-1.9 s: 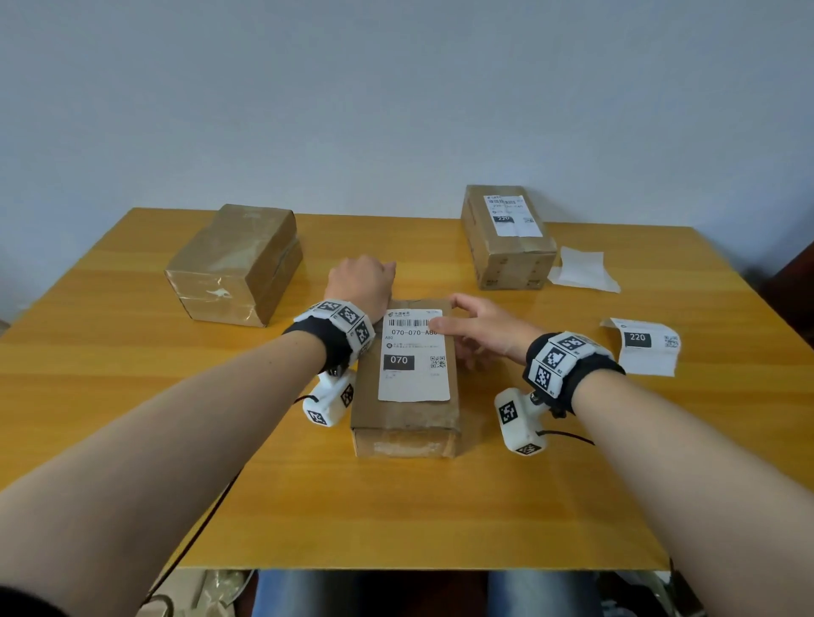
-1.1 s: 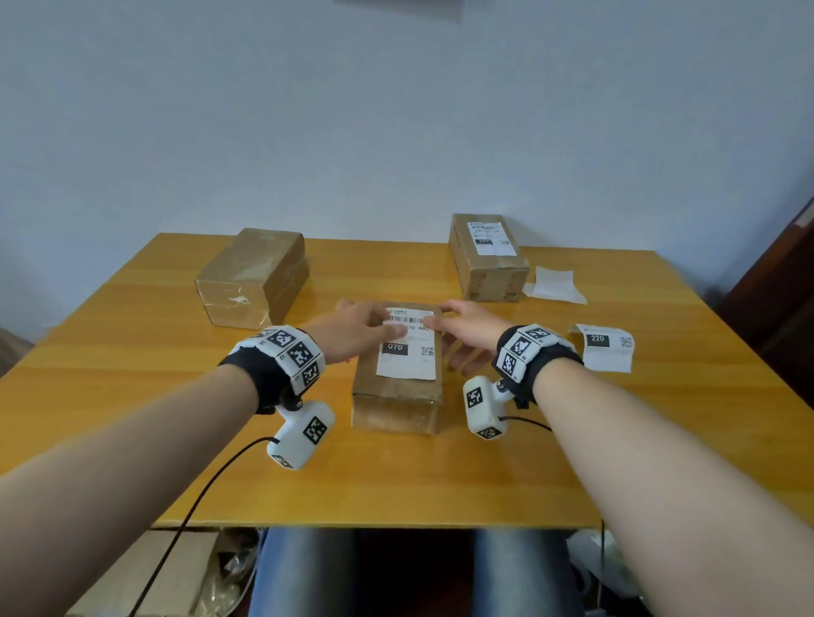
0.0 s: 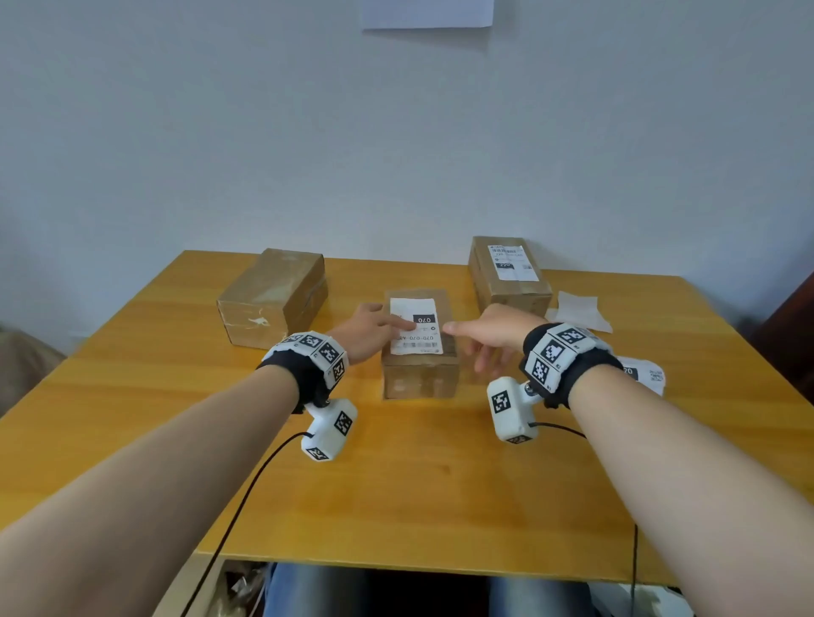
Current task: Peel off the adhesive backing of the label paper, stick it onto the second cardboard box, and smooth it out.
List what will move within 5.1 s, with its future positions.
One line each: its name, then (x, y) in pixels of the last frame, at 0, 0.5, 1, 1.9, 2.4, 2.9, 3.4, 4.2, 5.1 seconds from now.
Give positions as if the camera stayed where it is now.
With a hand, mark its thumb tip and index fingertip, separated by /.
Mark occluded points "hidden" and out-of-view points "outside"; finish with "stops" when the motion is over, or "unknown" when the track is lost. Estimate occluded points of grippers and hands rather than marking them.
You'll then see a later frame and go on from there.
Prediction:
cardboard box with 070 label: (420, 343) (439, 363) (439, 369) (436, 376) (433, 381) (432, 410) (432, 420) (439, 398) (443, 383)
left hand: (396, 329)/(416, 325) (419, 363)/(426, 337) (432, 300)/(429, 291) (454, 305)/(441, 308) (449, 330)/(425, 314) (442, 343)/(417, 334) (442, 334)/(413, 327) (409, 302)/(398, 320) (397, 345)/(384, 348)
right hand: (444, 326)/(468, 352) (440, 345)/(473, 339) (441, 349)/(466, 351) (440, 354)/(457, 366) (437, 361)/(458, 376) (434, 390)/(461, 412) (435, 400)/(457, 414) (441, 334)/(455, 363) (463, 327)/(486, 336)

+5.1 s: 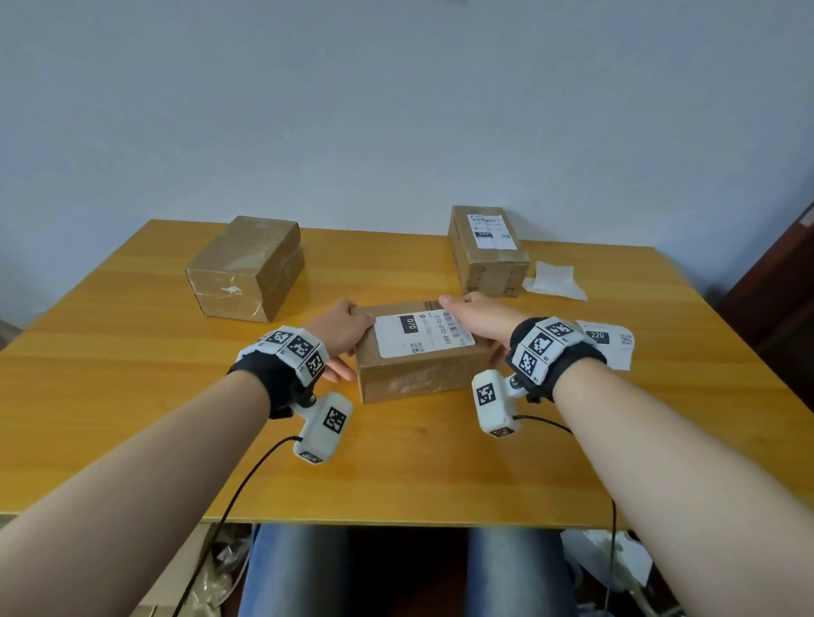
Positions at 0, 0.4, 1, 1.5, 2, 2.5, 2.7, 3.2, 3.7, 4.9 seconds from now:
cardboard box with 070 label: (421, 350) (415, 357) (410, 341) (414, 315) (421, 312) (425, 330) (425, 333) (393, 318) (423, 237) (455, 185)
left hand: (374, 312)/(362, 316) (385, 300)/(365, 341) (372, 300)/(366, 328) (379, 289)/(370, 325) (371, 289)/(368, 310) (355, 305)/(359, 303) (354, 307)/(358, 303) (360, 309)/(353, 333) (405, 272)/(387, 266) (424, 237)/(417, 230)
right hand: (441, 293)/(464, 304) (445, 292)/(460, 317) (451, 282)/(467, 319) (451, 269)/(467, 302) (486, 296)/(482, 319) (459, 285)/(473, 330) (473, 289)/(476, 319) (433, 290)/(437, 286) (463, 245)/(453, 234) (484, 233)/(497, 224)

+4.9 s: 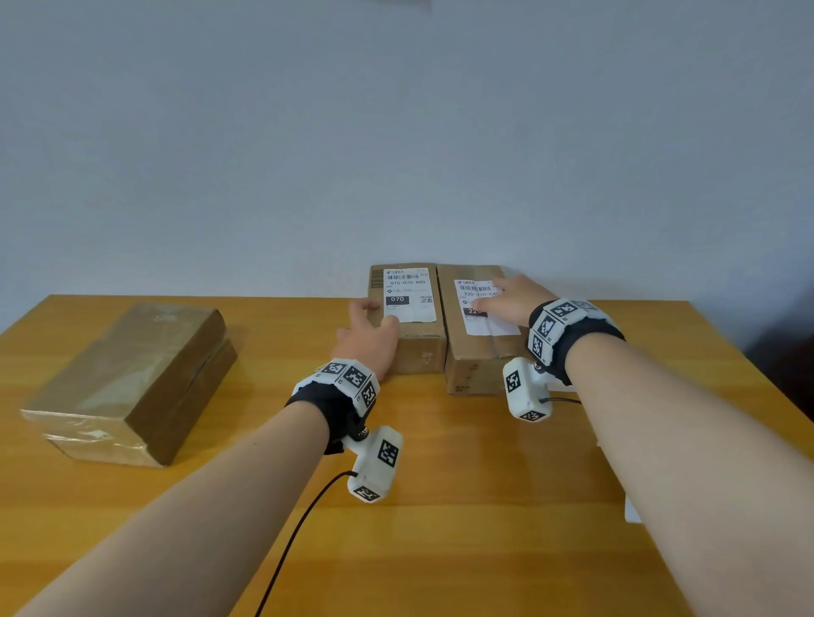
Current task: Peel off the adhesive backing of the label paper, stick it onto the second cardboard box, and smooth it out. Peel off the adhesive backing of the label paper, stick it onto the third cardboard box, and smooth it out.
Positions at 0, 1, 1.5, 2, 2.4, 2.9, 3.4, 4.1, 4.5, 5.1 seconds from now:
cardboard box with 070 label: (407, 315) (386, 408) stops
taped brown cardboard box: (132, 382) (165, 368) (336, 449) (401, 496) (404, 517) stops
white 220 shipping label: (632, 509) (632, 509) (632, 509) (631, 500) (512, 393) (363, 337) (351, 363) (349, 374) (347, 355) (339, 309)
translucent label backing sheet: hidden hidden hidden hidden hidden hidden hidden hidden (373, 333) (431, 279)
left hand: (392, 320)/(383, 307) (189, 369)/(163, 354) (351, 415)/(323, 393) (424, 445)/(396, 440) (436, 377)/(428, 382) (320, 303)/(286, 280) (352, 294)/(377, 300) (373, 285)/(380, 307) (345, 286)/(359, 305) (299, 271)/(317, 294)
right hand: (474, 303)/(490, 287) (495, 314)/(515, 320) (595, 408)/(619, 387) (639, 472)/(650, 459) (526, 342)/(532, 298) (417, 339)/(413, 328) (353, 335)/(366, 321) (379, 302)/(379, 309) (395, 309)/(392, 316) (484, 266)/(468, 271)

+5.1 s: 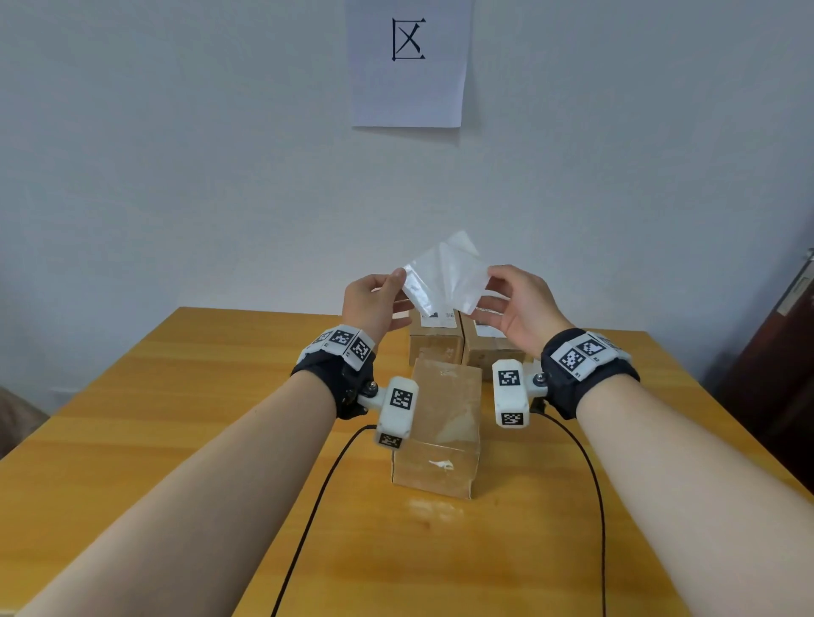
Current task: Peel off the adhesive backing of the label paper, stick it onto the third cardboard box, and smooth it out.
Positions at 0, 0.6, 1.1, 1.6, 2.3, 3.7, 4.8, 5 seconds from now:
white 220 shipping label: (424, 284) (416, 289) (438, 300) (449, 315) (449, 313) (446, 341) (442, 369) (445, 369)
translucent label backing sheet: (464, 271) (493, 297) (515, 314) (575, 340) (532, 381) stops
left hand: (398, 272)/(403, 286) (398, 277)/(407, 292) (400, 294)/(402, 307) (411, 304)/(413, 314) (411, 300)/(427, 319) (431, 325)/(431, 324) (422, 384)/(413, 386) (425, 378)/(421, 384)
right hand: (487, 274)/(479, 277) (521, 291)/(513, 291) (542, 321)/(531, 319) (592, 339)/(586, 341) (482, 325)/(480, 279) (458, 309)/(460, 294) (462, 347)/(464, 347) (465, 341)/(465, 341)

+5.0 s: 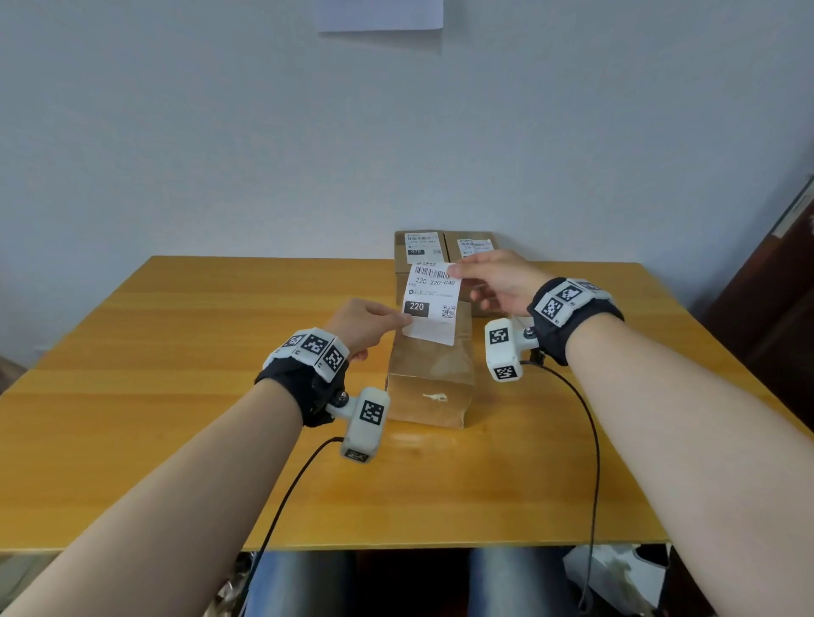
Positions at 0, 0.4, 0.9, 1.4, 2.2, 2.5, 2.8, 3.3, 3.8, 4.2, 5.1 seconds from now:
white 220 shipping label: (431, 303) (434, 313) (432, 339) (433, 337) (433, 338) (432, 336) (431, 336) (430, 337) (429, 340) (429, 348) (433, 346)
left hand: (410, 312)/(406, 320) (411, 327)/(403, 333) (415, 355)/(395, 359) (419, 353)/(400, 357) (421, 354)/(405, 358) (420, 352)/(404, 361) (416, 351)/(399, 359) (414, 343)/(382, 359) (425, 339)/(404, 347) (424, 339)/(403, 350) (423, 344)/(396, 344)
right hand: (452, 273)/(452, 274) (450, 284)/(453, 288) (439, 310)/(444, 312) (438, 312)/(445, 313) (436, 313)/(443, 314) (437, 313)/(444, 314) (438, 312)/(446, 313) (442, 316)/(448, 291) (413, 296)/(419, 285) (397, 301)/(414, 306) (403, 298)/(427, 316)

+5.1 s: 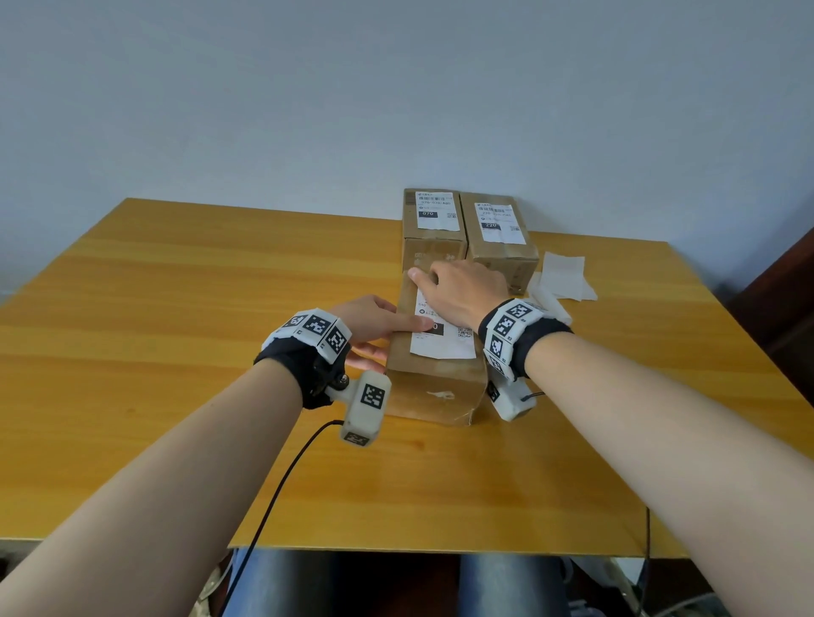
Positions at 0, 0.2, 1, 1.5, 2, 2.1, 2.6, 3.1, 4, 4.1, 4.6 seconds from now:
taped brown cardboard box: (439, 350) (438, 350) (440, 347) (437, 347) (410, 355) (408, 351) (392, 323) (399, 340) (413, 346) stops
white 220 shipping label: (444, 327) (443, 326) (445, 324) (444, 324) (418, 331) (417, 327) (390, 298) (401, 313) (410, 324) stops
left hand: (435, 326)/(402, 322) (434, 327)/(402, 322) (429, 334)/(402, 316) (428, 330)/(402, 315) (371, 302)/(363, 316) (351, 294)/(340, 304) (359, 307)/(336, 310) (389, 312)/(368, 321) (406, 319)/(389, 341) stops
right hand: (414, 269)/(439, 291) (413, 264)/(442, 288) (419, 250)/(453, 274) (427, 237)/(436, 272) (411, 282)/(410, 285) (420, 280)/(419, 279) (445, 290)/(460, 312) (431, 293)/(456, 329) (383, 277)/(403, 267) (386, 277)/(407, 271) (391, 270)/(422, 281)

